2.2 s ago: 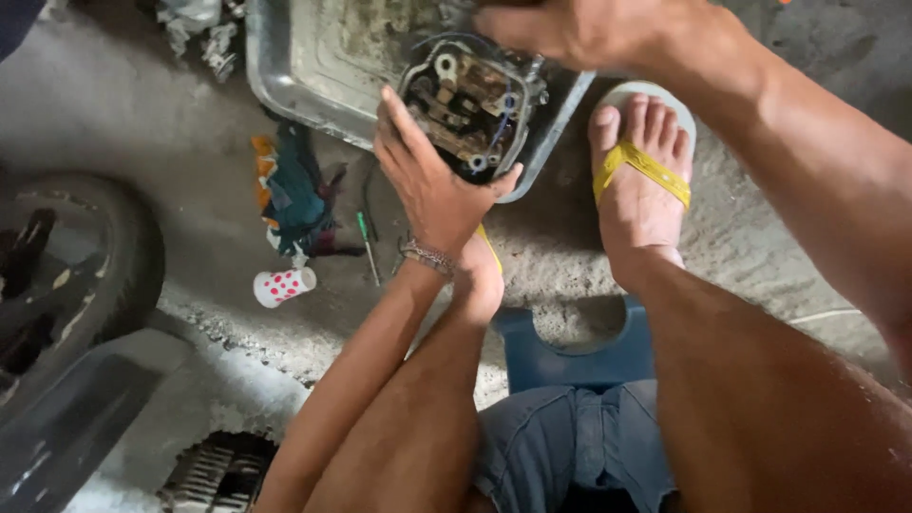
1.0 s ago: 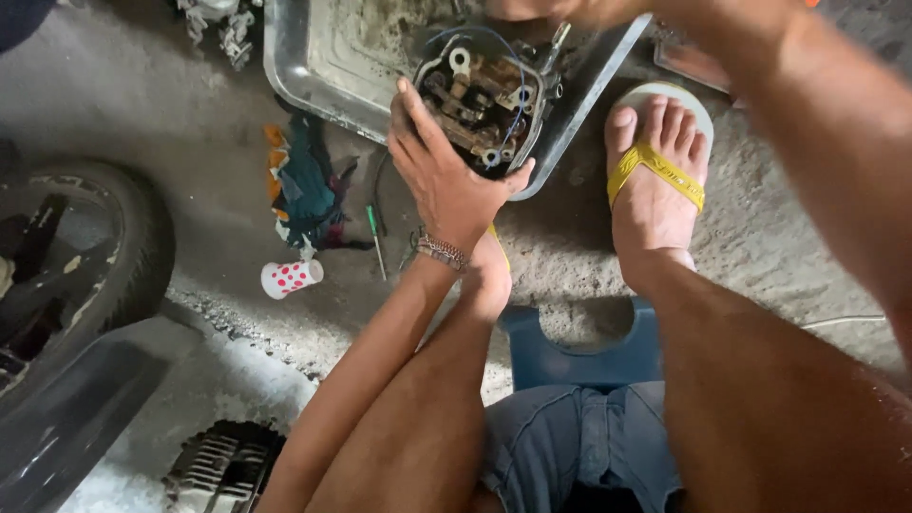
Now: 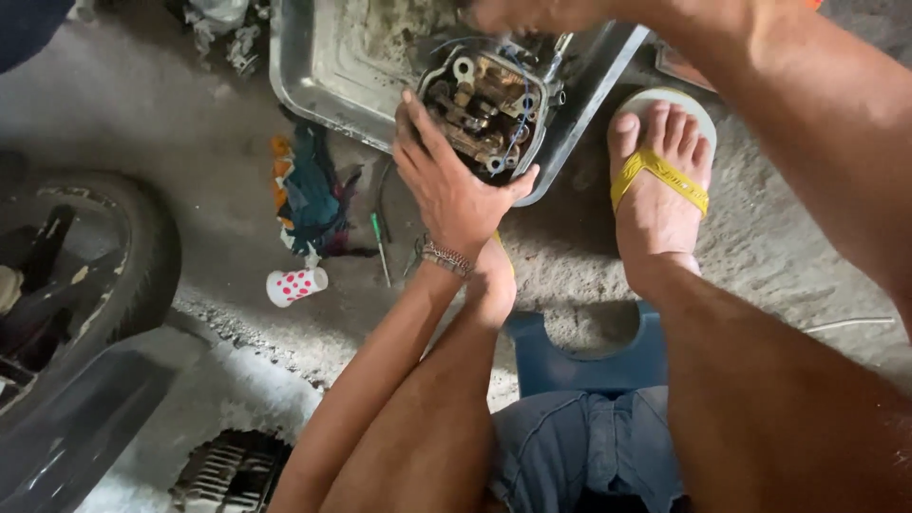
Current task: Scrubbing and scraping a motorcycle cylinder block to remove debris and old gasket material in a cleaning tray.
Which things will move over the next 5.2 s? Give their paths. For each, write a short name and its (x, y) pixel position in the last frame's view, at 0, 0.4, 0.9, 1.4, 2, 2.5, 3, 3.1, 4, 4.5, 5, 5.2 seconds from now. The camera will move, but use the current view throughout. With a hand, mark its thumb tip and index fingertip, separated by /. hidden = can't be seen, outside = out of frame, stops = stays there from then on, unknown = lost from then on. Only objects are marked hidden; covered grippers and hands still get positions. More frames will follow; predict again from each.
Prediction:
motorcycle cylinder head with blue wire: (483, 111) (485, 114) (483, 84) (468, 80) (474, 77) (462, 87) (461, 89) (463, 84) (463, 92) (461, 81) stops
dark strip of sandpaper: hidden hidden outside outside outside (559, 59) outside (549, 28) (549, 53) (545, 87) (532, 47) (529, 72)
paintbrush with red-tipped wooden handle: hidden (770, 52) (837, 20) stops
left hand: (541, 161)/(407, 93) (530, 177)/(406, 81) (489, 183)/(442, 17) (556, 113)/(522, 101) (461, 114)/(454, 121) (463, 117)/(444, 135) stops
right hand: (644, 145)/(648, 108) (630, 143)/(646, 116) (642, 161)/(640, 126) (659, 4)/outside (656, 6)/outside (532, 64)/(543, 65) (524, 14)/(539, 24) (535, 33)/(555, 42) (535, 51)/(545, 48) (562, 84)/(549, 86) (526, 48)/(517, 26) (528, 79)/(526, 58)

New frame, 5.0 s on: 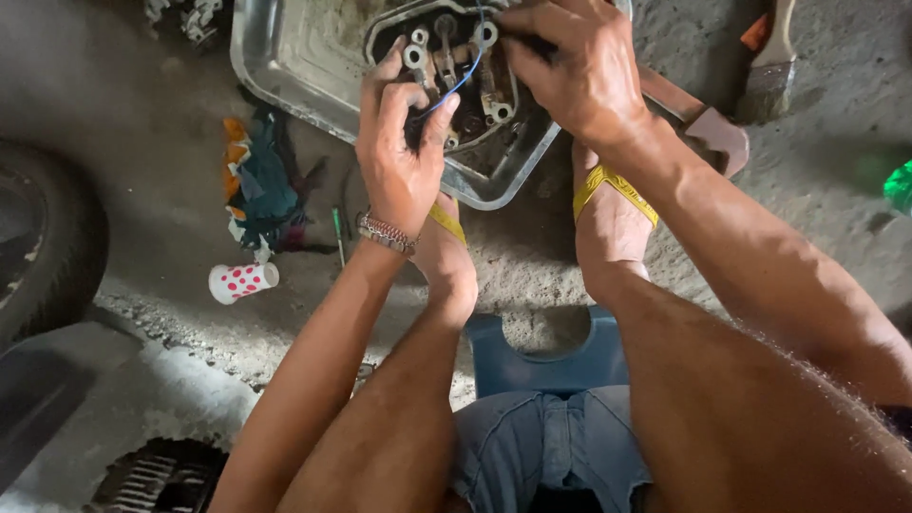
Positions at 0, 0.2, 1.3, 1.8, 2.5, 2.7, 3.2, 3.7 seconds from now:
motorcycle cylinder head with blue wire: (445, 68) (444, 70) (444, 76) (445, 73) (443, 74) (446, 74) (444, 69) (462, 58)
dark strip of sandpaper: (516, 40) (512, 65) (523, 111) (522, 91) (522, 124) (511, 134) (498, 154) (617, 103)
left hand: (450, 101)/(426, 113) (451, 100)/(425, 114) (451, 105)/(429, 116) (451, 102)/(427, 116) (452, 102)/(427, 113) (452, 101)/(430, 113) (450, 101)/(427, 114) (501, 135)/(432, 14)
right hand: (510, 40)/(502, 18) (511, 72)/(509, 50) (529, 124)/(524, 105) (523, 89)/(520, 74) (517, 124)/(523, 111) (505, 135)/(513, 123) (500, 158)/(504, 144) (609, 119)/(609, 101)

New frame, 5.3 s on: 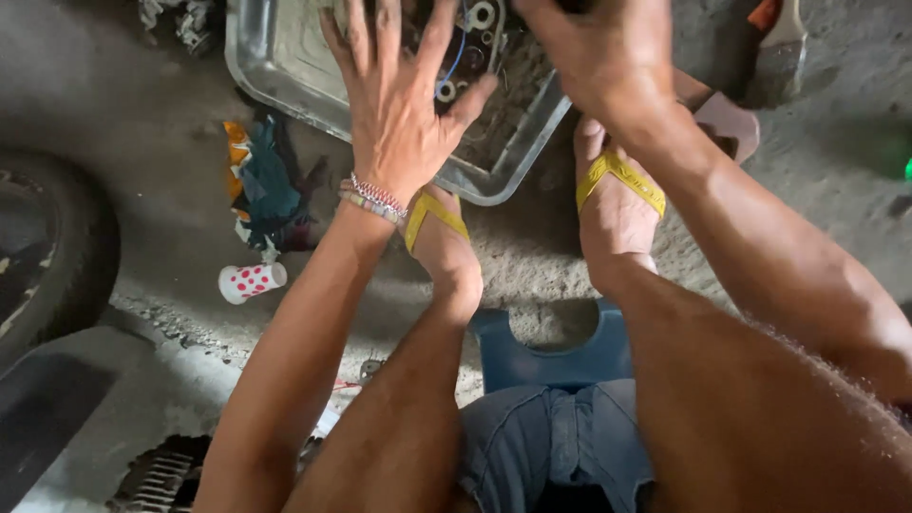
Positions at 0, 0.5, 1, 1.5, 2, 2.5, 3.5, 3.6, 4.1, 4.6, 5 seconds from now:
motorcycle cylinder head with blue wire: (436, 46) (425, 52) (422, 52) (403, 41) (391, 61) (357, 65) (335, 116) (327, 124) (197, 198) stops
dark strip of sandpaper: hidden hidden hidden outside (492, 94) (551, 19) (529, 36) (528, 28) outside outside (595, 33)
left hand: (497, 77)/outside (492, 64)/outside (497, 81)/outside (499, 91)/outside (479, 112)/outside (477, 130)/outside (507, 154)/(343, 40) (508, 161)/(339, 46) (432, 22)/outside outside outside

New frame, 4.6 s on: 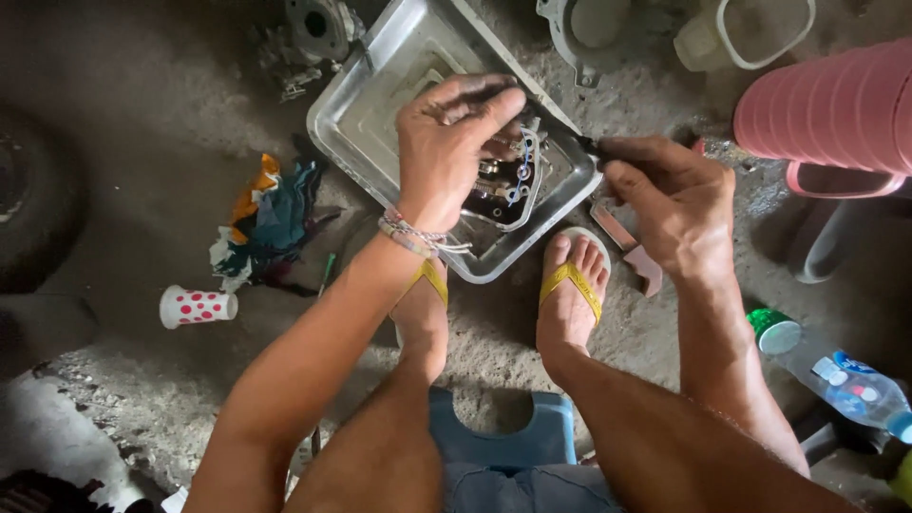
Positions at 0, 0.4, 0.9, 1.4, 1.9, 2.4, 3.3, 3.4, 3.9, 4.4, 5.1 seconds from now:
dark strip of sandpaper: (564, 131) (606, 178) (575, 156) (576, 144) (558, 147) (564, 147) (546, 179) (549, 174) (573, 155) (580, 130) (582, 159)
left hand: (515, 103)/(509, 80) (506, 89)/(496, 68) (578, 192)/(577, 179) (575, 200)/(573, 180) (577, 154)/(575, 138) (554, 168)/(563, 149) (554, 156)/(547, 148) (549, 169)/(544, 161) (570, 168)/(567, 140) (575, 127)/(558, 128) (575, 161)/(578, 119)
right hand: (609, 169)/(607, 142) (602, 194)/(595, 178) (607, 129)/(601, 122) (626, 123)/(618, 110) (570, 203)/(570, 186) (572, 158)/(572, 140) (541, 212)/(537, 201) (560, 205)/(557, 192) (576, 143)/(576, 136) (588, 158)/(586, 118) (572, 178)/(583, 153)

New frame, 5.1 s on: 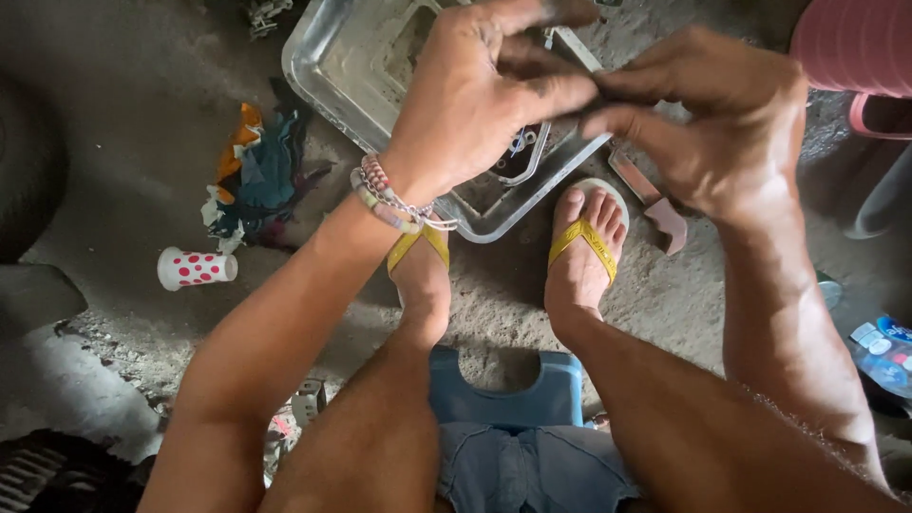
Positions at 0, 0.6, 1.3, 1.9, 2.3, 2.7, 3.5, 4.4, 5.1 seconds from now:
motorcycle cylinder head with blue wire: (506, 131) (500, 110) (493, 107) stops
dark strip of sandpaper: (598, 94) (551, 58) (556, 97) (562, 93) (561, 57) (554, 159) (557, 148) (564, 125) (552, 159)
left hand: (589, 96)/(595, 39) (546, 162)/(492, 29) (545, 146)/(481, 20) (546, 148)/(480, 23) (551, 147)/(479, 20) (552, 145)/(481, 18) (546, 149)/(482, 19) (548, 154)/(482, 18) (541, 147)/(480, 16)
right hand: (584, 120)/(600, 86) (556, 67)/(546, 50) (552, 105)/(552, 93) (554, 92)/(555, 93) (551, 69)/(563, 73) (554, 157)/(556, 156) (548, 145)/(551, 142) (556, 132)/(558, 131) (551, 155)/(553, 158)

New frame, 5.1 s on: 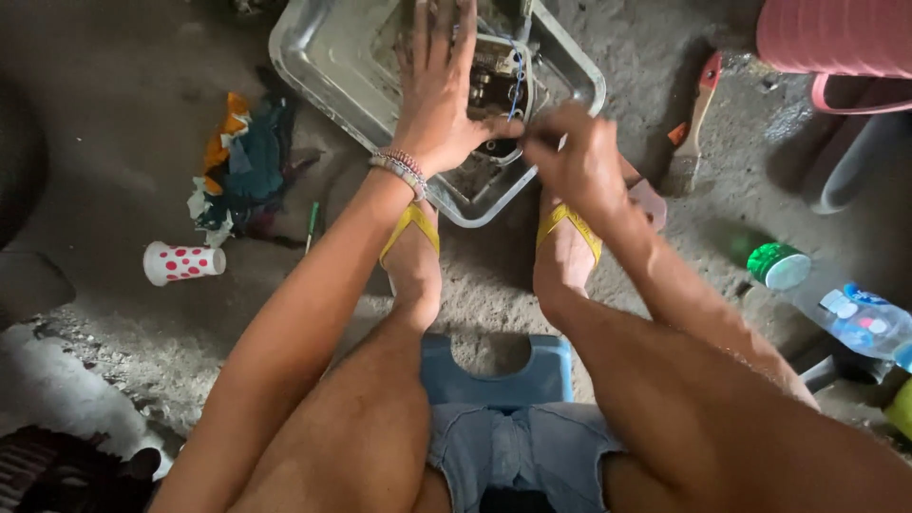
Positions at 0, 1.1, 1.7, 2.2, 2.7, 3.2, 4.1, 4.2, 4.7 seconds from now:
dark strip of sandpaper: (539, 137) (564, 84) (563, 91) (545, 124) (556, 111) (576, 65) (567, 80) (565, 96) (571, 71)
left hand: (528, 127)/outside (494, 109)/outside (511, 106)/(426, 8) (510, 106)/outside (513, 109)/outside (516, 110)/outside (518, 108)/outside stops
right hand: (537, 133)/(539, 136) (561, 87)/(568, 64) (551, 103)/(557, 94) (540, 121)/(540, 111) (546, 107)/(553, 97) (564, 81)/(568, 75) (567, 87)/(571, 79) (556, 103)/(559, 98) (566, 78)/(567, 69)

